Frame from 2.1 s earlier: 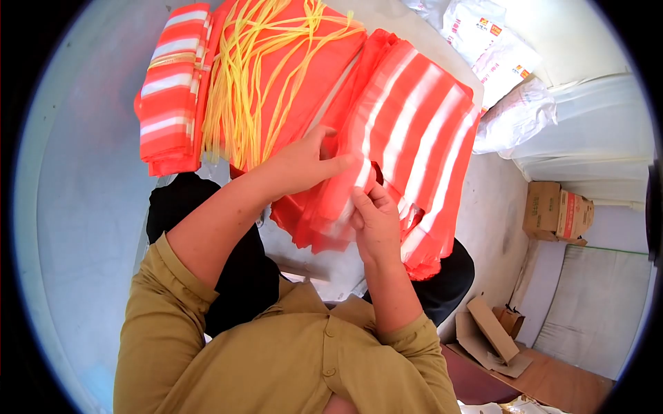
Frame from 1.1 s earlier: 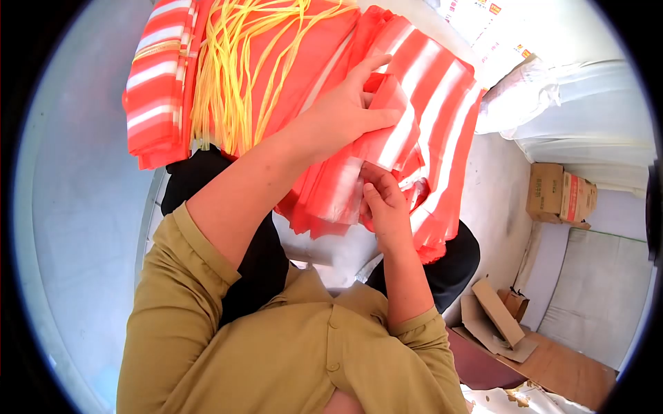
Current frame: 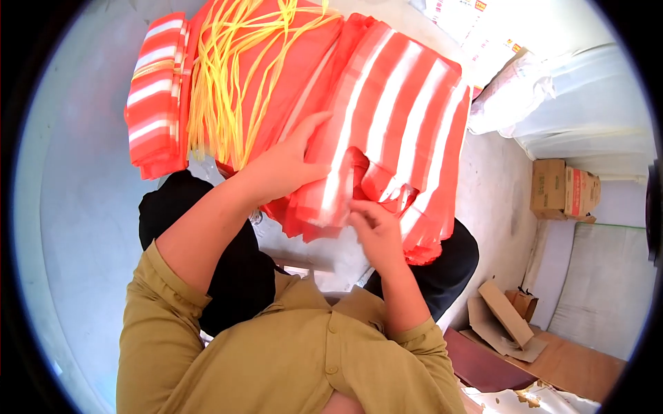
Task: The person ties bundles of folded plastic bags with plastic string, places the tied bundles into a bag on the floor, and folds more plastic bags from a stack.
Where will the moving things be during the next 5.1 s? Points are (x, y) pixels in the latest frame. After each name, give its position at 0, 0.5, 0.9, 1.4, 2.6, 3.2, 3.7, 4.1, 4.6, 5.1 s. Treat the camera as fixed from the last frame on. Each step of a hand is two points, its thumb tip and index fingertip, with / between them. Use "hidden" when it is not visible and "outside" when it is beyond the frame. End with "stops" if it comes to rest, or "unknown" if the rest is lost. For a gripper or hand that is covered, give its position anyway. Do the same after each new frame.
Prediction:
red and white striped plastic bags: (392, 126) (396, 121) (398, 116) (404, 112) (409, 116) (413, 109) (416, 107) (414, 107) (415, 100) (412, 101)
left hand: (328, 167)/(331, 118) (320, 199)/(333, 170) (317, 129)/(314, 86) (356, 141)/(356, 102) (356, 124)/(363, 91) (374, 144)/(393, 125) (382, 144)/(396, 128) (386, 161)/(394, 151) (345, 80)/(350, 77) (339, 86)/(342, 83)
right hand: (350, 215)/(349, 201) (376, 191)/(380, 165) (431, 162)/(448, 140) (434, 158)/(450, 134) (417, 164)/(419, 137) (406, 194)/(404, 173) (415, 172)/(409, 166) (415, 161)/(410, 151) (424, 156)/(421, 144) (426, 156)/(423, 147)

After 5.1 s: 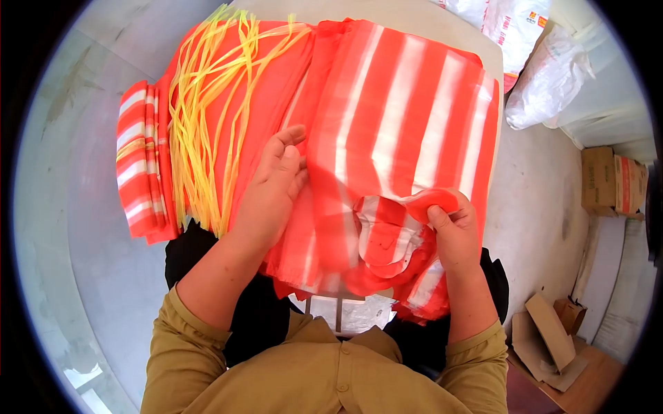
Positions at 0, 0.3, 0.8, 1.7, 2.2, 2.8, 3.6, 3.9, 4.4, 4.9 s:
red and white striped plastic bags: (399, 135) (397, 136) (405, 143) (414, 139) (415, 139) (420, 147) (427, 155) (429, 154) (435, 153) (419, 142)
left hand: (287, 144)/(303, 130) (323, 205)/(311, 151) (310, 235)/(325, 180) (364, 191)/(381, 171) (377, 213)/(393, 199) (385, 213)/(390, 206) (386, 200)/(381, 211) (386, 199)/(382, 211) (382, 205)/(381, 207) (378, 230)/(392, 220)
right hand: (427, 208)/(425, 193) (426, 208)/(422, 194) (403, 252)/(400, 247) (405, 249)/(399, 244) (403, 233)/(405, 224) (453, 202)/(452, 194) (496, 210)/(494, 189) (493, 214)/(491, 193) (483, 313)/(453, 281) (446, 237)/(436, 210)

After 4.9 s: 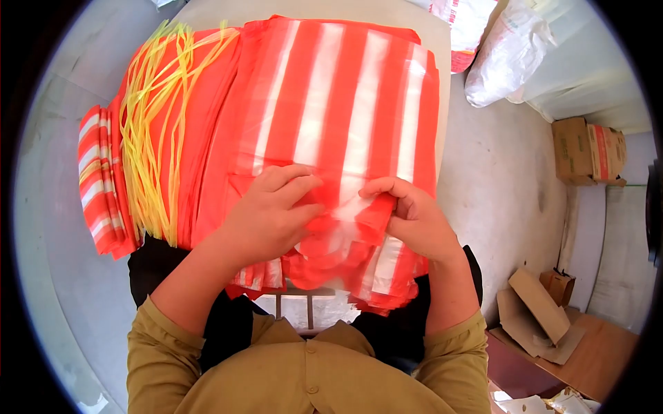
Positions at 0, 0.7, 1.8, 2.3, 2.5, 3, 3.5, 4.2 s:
red and white striped plastic bags: (338, 124) (332, 114) (331, 117) (325, 115) (325, 114) (328, 112) (328, 112) (320, 138)
left hand: (305, 220)/(317, 208) (298, 230)/(308, 218) (303, 217)/(313, 210) (311, 193)/(305, 182) (309, 193)/(303, 182) (291, 203)/(305, 182) (272, 194)/(289, 172) (259, 200)/(249, 198)
right hand: (382, 221)/(366, 192) (349, 193)/(335, 183) (330, 191)/(330, 171) (343, 203)/(339, 186) (334, 221)/(324, 203) (351, 208)/(329, 185) (358, 205)/(336, 179) (369, 205)/(354, 187)

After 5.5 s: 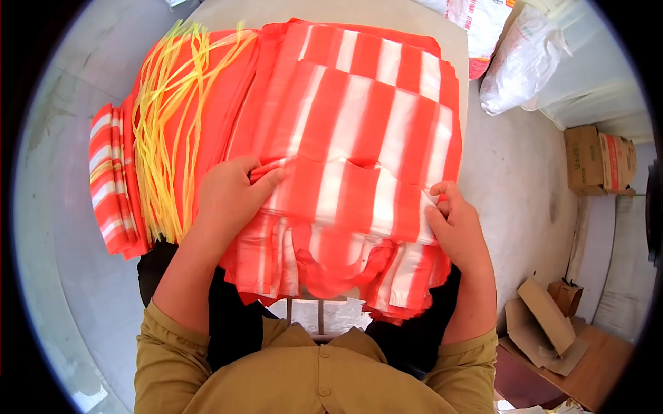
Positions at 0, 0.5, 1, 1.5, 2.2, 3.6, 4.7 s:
red and white striped plastic bags: (354, 157) (363, 156) (362, 155) (349, 182) (350, 179) (351, 170) (363, 182)
left hand: (277, 175)/(255, 177) (284, 213)/(300, 174) (267, 199)/(290, 171) (268, 164)/(263, 140) (303, 222)/(325, 180) (303, 183)/(327, 153) (344, 261)/(322, 211)
right hand: (433, 208)/(433, 205) (421, 237)/(425, 209) (444, 225)/(431, 202) (439, 201)/(435, 195) (368, 240)/(364, 186) (382, 192)/(367, 158) (354, 194)/(408, 142)

